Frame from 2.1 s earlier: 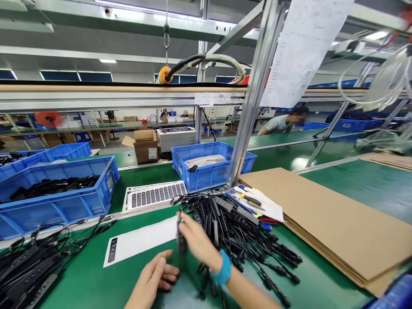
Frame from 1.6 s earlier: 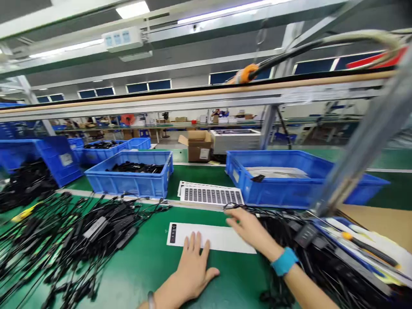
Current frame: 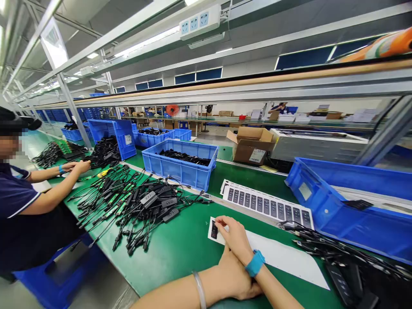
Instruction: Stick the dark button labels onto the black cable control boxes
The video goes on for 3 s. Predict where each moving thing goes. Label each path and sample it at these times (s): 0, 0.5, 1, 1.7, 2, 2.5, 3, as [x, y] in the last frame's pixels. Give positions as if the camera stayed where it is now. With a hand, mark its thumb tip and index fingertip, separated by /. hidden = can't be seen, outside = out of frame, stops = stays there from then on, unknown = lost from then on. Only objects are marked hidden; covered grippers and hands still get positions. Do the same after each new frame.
dark button label: [214, 230] [250, 242] [308, 261] [293, 277] stops
left hand: [269, 288]/[266, 265] [158, 199]/[159, 198] unknown

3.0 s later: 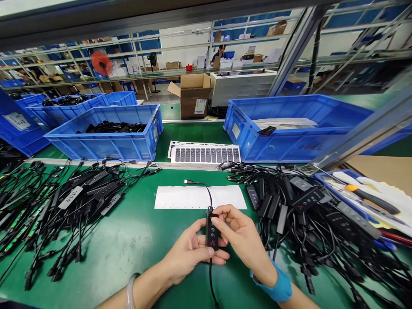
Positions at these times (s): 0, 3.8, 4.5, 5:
black cable control box: [212, 231] [249, 186] stops
white sheet of dark button labels: [206, 154] [196, 149] [178, 252] [177, 256]
left hand: [221, 252]/[217, 223] [179, 212]/[192, 202] [175, 260]/[179, 263] [177, 262]/[177, 266]
right hand: [213, 217]/[213, 216] [204, 140]/[204, 143] [193, 267]/[189, 272] [202, 269]/[197, 273]

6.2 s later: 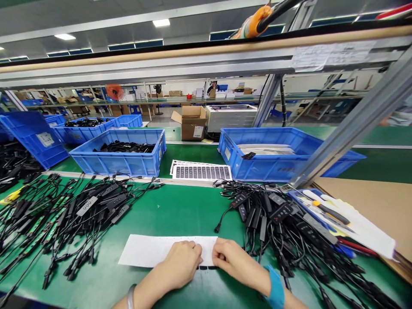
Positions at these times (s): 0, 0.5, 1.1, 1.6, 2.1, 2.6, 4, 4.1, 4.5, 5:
white sheet of dark button labels: [171, 251] [172, 251] [178, 236] [179, 235] [178, 234] [178, 232] [177, 232] [177, 232] [180, 232] [176, 228]
left hand: [200, 259]/[198, 258] [184, 269]/[184, 258] [155, 252]/[159, 253] [154, 249]/[159, 251] [158, 247]/[160, 249] [147, 244]/[146, 250] [133, 258]/[137, 259] [133, 257]/[139, 259] [149, 246]/[147, 253] [148, 243]/[149, 245]
right hand: [216, 258]/[216, 266] [213, 250]/[213, 256] [176, 247]/[174, 252] [171, 244]/[170, 253] [170, 243]/[168, 251] [168, 241]/[167, 247] [156, 248]/[153, 253] [156, 248]/[154, 253] [156, 242]/[156, 246] [166, 233]/[169, 236]

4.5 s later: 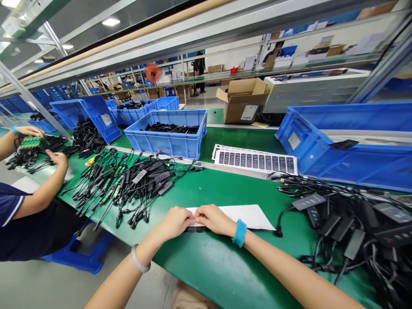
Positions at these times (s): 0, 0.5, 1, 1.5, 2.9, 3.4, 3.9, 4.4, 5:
white sheet of dark button labels: [225, 217] [219, 212] [210, 213] [216, 209] [223, 183] stops
dark button label: hidden hidden hidden hidden hidden [298, 208] [281, 223] [278, 226] [278, 227]
black cable control box: hidden hidden hidden hidden hidden [209, 162] [271, 225] [275, 225] [275, 226]
left hand: [193, 221]/[191, 226] [191, 218]/[191, 220] [191, 218]/[191, 220] [189, 220]/[191, 221] [159, 181]/[161, 176] [214, 170]/[214, 162] [287, 249]/[274, 223] [292, 246]/[277, 224] [288, 244]/[275, 223]
right hand: [199, 219]/[198, 223] [209, 214]/[212, 217] [233, 214]/[236, 212] [240, 199]/[239, 199] unknown

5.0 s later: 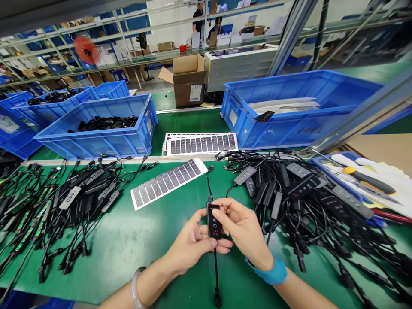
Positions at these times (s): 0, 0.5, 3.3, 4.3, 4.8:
bunch of black cable control boxes: hidden hidden [230, 240] [247, 227] outside
left hand: [223, 240]/[217, 213] [226, 239]/[218, 215] [225, 251]/[220, 233] unknown
right hand: [213, 210]/[211, 207] [213, 210]/[210, 207] [297, 181]/[312, 169] [248, 226]/[248, 207] unknown

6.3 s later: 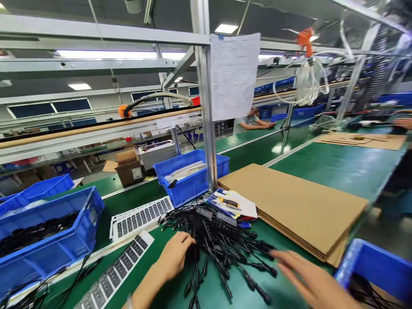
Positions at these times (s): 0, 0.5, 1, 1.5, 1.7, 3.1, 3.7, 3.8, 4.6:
bunch of black cable control boxes: hidden [182, 245] outside outside outside [179, 308] [179, 306] [178, 308] outside
left hand: [184, 253]/[198, 246] [184, 266]/[193, 256] outside/[193, 300] outside outside outside/[182, 284] outside/[184, 300] outside/[181, 302] outside/[175, 300]
right hand: [273, 265]/[265, 256] [197, 234]/[197, 230] [192, 233]/[192, 232] [188, 240]/[187, 229] [184, 245]/[183, 238] [186, 233]/[184, 234] [193, 290]/[179, 278] [192, 296]/[182, 285] [184, 298]/[173, 285]

